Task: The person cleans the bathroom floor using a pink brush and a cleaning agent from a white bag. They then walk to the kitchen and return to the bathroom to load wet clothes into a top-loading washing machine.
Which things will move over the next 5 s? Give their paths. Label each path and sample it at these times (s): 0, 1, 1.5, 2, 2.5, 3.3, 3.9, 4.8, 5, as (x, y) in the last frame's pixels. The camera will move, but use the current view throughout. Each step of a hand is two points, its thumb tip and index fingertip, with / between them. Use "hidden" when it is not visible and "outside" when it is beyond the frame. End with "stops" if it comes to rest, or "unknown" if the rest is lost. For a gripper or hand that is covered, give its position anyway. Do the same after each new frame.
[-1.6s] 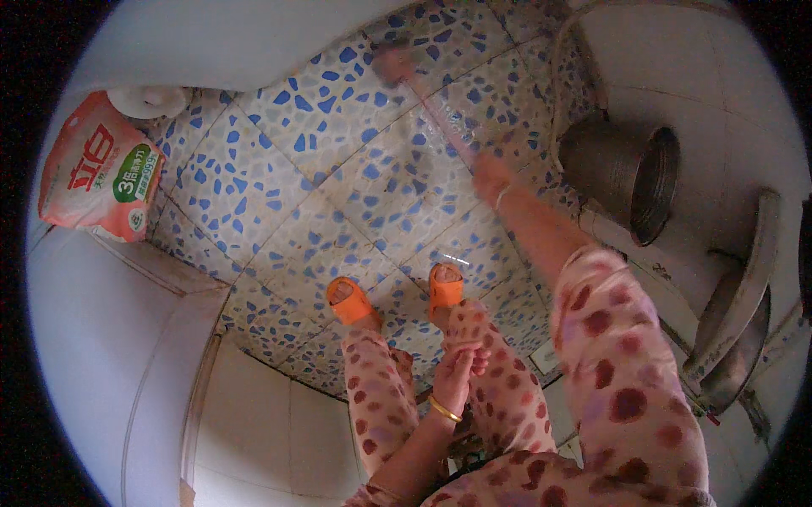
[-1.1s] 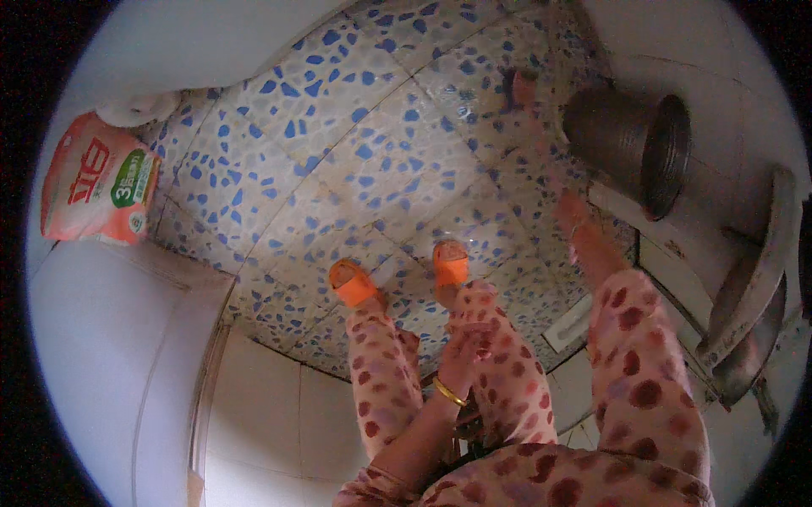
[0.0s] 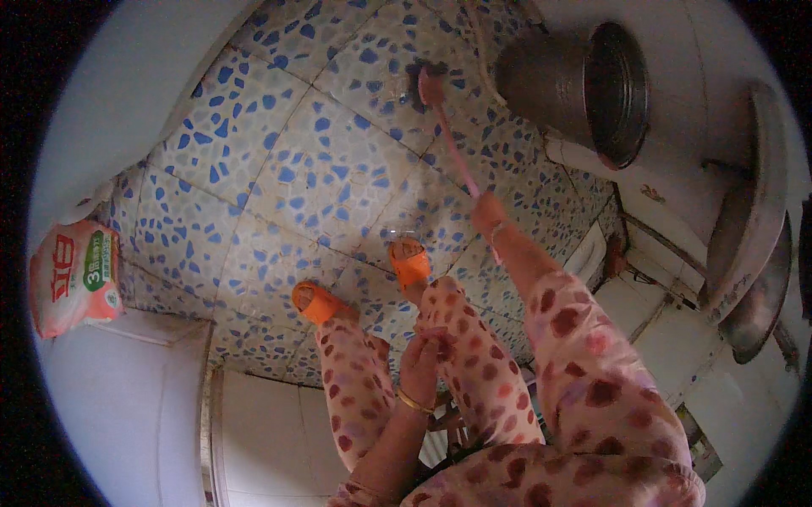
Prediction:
pink long-handled brush: (448, 133) (397, 157) (393, 174) (352, 242) stops
clear plastic cup: hidden hidden hidden (510, 218) (407, 432) (341, 503) (339, 498) (299, 498) (282, 496)
white door with frosted glass panel: (133, 406) (133, 406) (133, 406) (133, 406) (133, 406) (133, 406) (122, 441) hidden hidden
left hand: (433, 338)/(444, 332) (419, 348)/(430, 341) (423, 345)/(433, 335) (429, 380)/(434, 366) (424, 451)/(371, 445) outside/(324, 497) (343, 504)/(322, 490) (299, 502)/(290, 490) (274, 500)/(273, 485)
right hand: (484, 230)/(487, 220) (432, 210)/(441, 205) (423, 225)/(427, 223) (516, 218)/(520, 221) (440, 415)/(435, 412) outside outside (225, 436)/(196, 415) (223, 434)/(197, 416)

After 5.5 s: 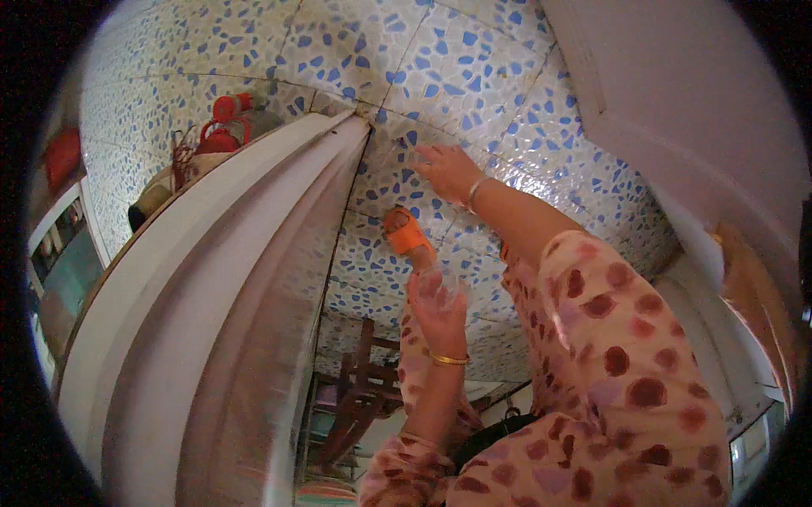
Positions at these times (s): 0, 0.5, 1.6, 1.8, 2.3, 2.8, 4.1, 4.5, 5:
clear plastic cup: (439, 292) (429, 274) (520, 462) outside hidden hidden hidden hidden hidden
left hand: (462, 294)/(416, 276) (456, 277)/(408, 253) (567, 454)/(496, 420) outside unknown
right hand: (436, 180)/(414, 165) (394, 172)/(378, 165) (557, 506)/(629, 441) unknown

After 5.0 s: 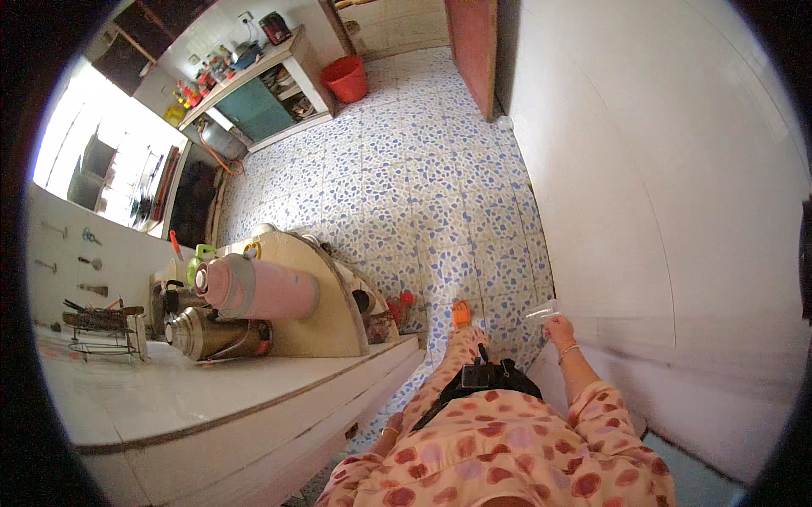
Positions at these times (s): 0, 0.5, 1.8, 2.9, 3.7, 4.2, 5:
clear plastic cup: (543, 313) (549, 242) (472, 91) hidden hidden hidden hidden
left hand: (410, 415)/(409, 414) (427, 361)/(426, 362) (383, 193)/(385, 197) (427, 128)/(429, 134) (494, 164)/(494, 168) (510, 164)/(510, 168) (556, 277)/(555, 279)
right hand: (547, 322)/(549, 324) (554, 248)/(557, 249) (468, 92)/(471, 94) (372, 78)/(372, 81) (358, 122)/(359, 126) (357, 195)/(358, 197) (423, 369)/(425, 370)

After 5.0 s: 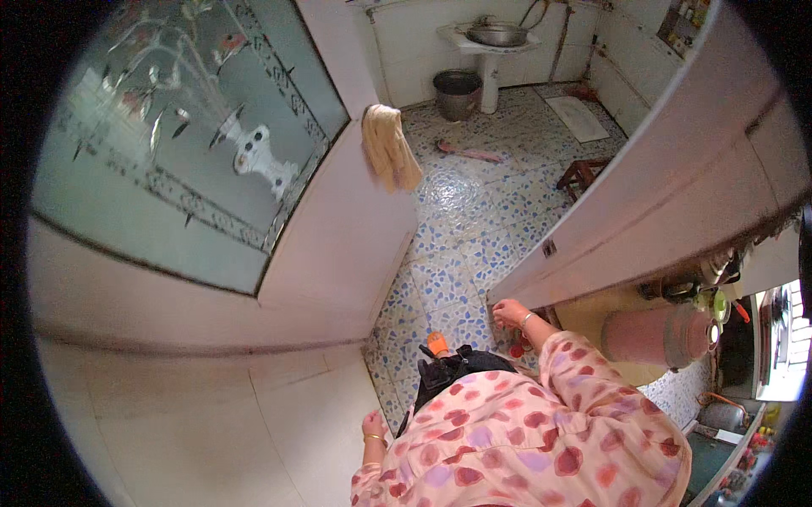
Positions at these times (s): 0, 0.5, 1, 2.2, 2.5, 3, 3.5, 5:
round white perforated spin-tub lid: hidden hidden (319, 43) (319, 43) (319, 43) (319, 43) (319, 43) (292, 41)
left hand: (376, 412)/(376, 409) (362, 368)/(361, 364) (370, 313)/(371, 314) (424, 157)/(424, 160) (413, 126)/(411, 129) (386, 99)/(381, 99) (349, 106)/(339, 103) (349, 111)/(343, 111)
right hand: (491, 312)/(489, 310) (459, 242)/(460, 244) (489, 203)/(488, 204) (540, 143)/(540, 146) (523, 114)/(524, 117) (489, 86)/(489, 87) (445, 70)/(444, 73) (293, 22)/(289, 22)

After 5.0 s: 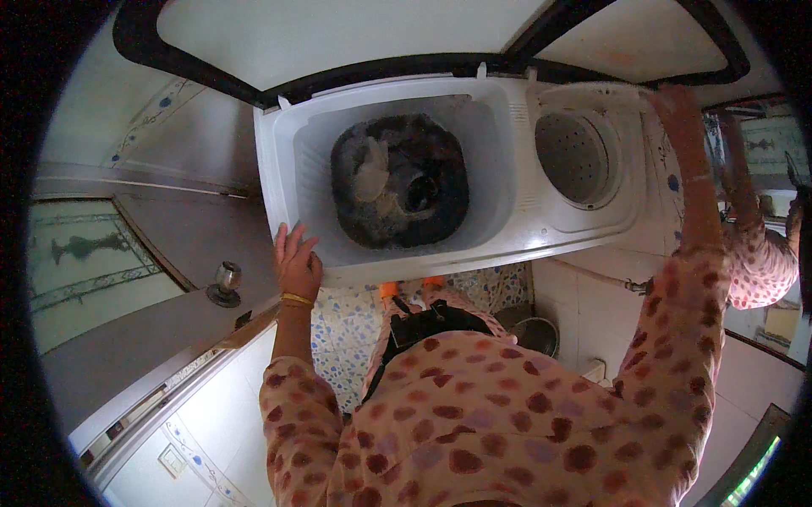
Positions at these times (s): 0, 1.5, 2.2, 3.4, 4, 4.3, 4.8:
round white perforated spin-tub lid: (603, 96) (586, 86) stops
wet white garment: (370, 171) (394, 217) (432, 170) (518, 174) (563, 192) stops
wet black and grey garment: (422, 190) (422, 190) (422, 190) (422, 190) (475, 198) (457, 205) (595, 133)
left hand: (309, 253)/(314, 239) (308, 229)/(275, 199) (302, 221)/(271, 191) (294, 218)/(265, 191) (296, 220)/(267, 189) (302, 215)/(272, 185) (296, 218)/(264, 191)
right hand: (657, 104)/(659, 93) (399, 206)/(389, 193) (439, 152)/(430, 153) (547, 144)/(546, 131) (465, 206)/(465, 194) (443, 195)/(447, 186) (671, 104)/(662, 84)

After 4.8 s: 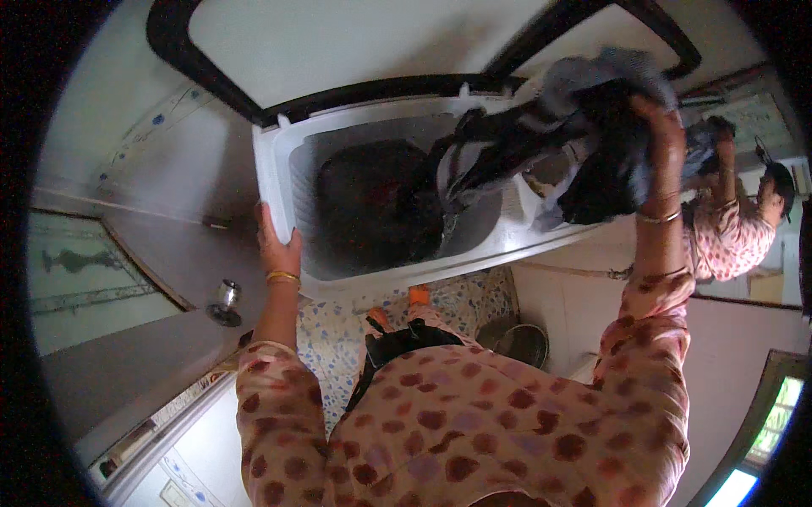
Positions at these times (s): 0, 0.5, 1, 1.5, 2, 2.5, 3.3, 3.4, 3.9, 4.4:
wet black and grey garment: (577, 133) (552, 148) (486, 150) (453, 156) (524, 173) hidden hidden hidden hidden hidden
wet purple and red patterned garment: (381, 194) (381, 194) (381, 194) (381, 194) (381, 194) (381, 194) (397, 217) (397, 225) (370, 223) (539, 129)
left hand: (296, 232)/(265, 205) (300, 227)/(270, 199) (299, 231)/(268, 201) (298, 231)/(268, 204) (299, 229)/(270, 202) (301, 233)/(273, 204) (308, 228)/(281, 195) (307, 228)/(281, 195) (297, 237)/(267, 205) (301, 227)/(272, 198)
right hand: (638, 104)/(630, 88) (617, 134)/(623, 130) (468, 164)/(456, 148) (504, 152)/(500, 139) (533, 158)/(530, 143) (394, 187)/(386, 163) (389, 242)/(384, 220) (387, 246)/(383, 226) (388, 213)/(384, 218) (652, 101)/(618, 78)

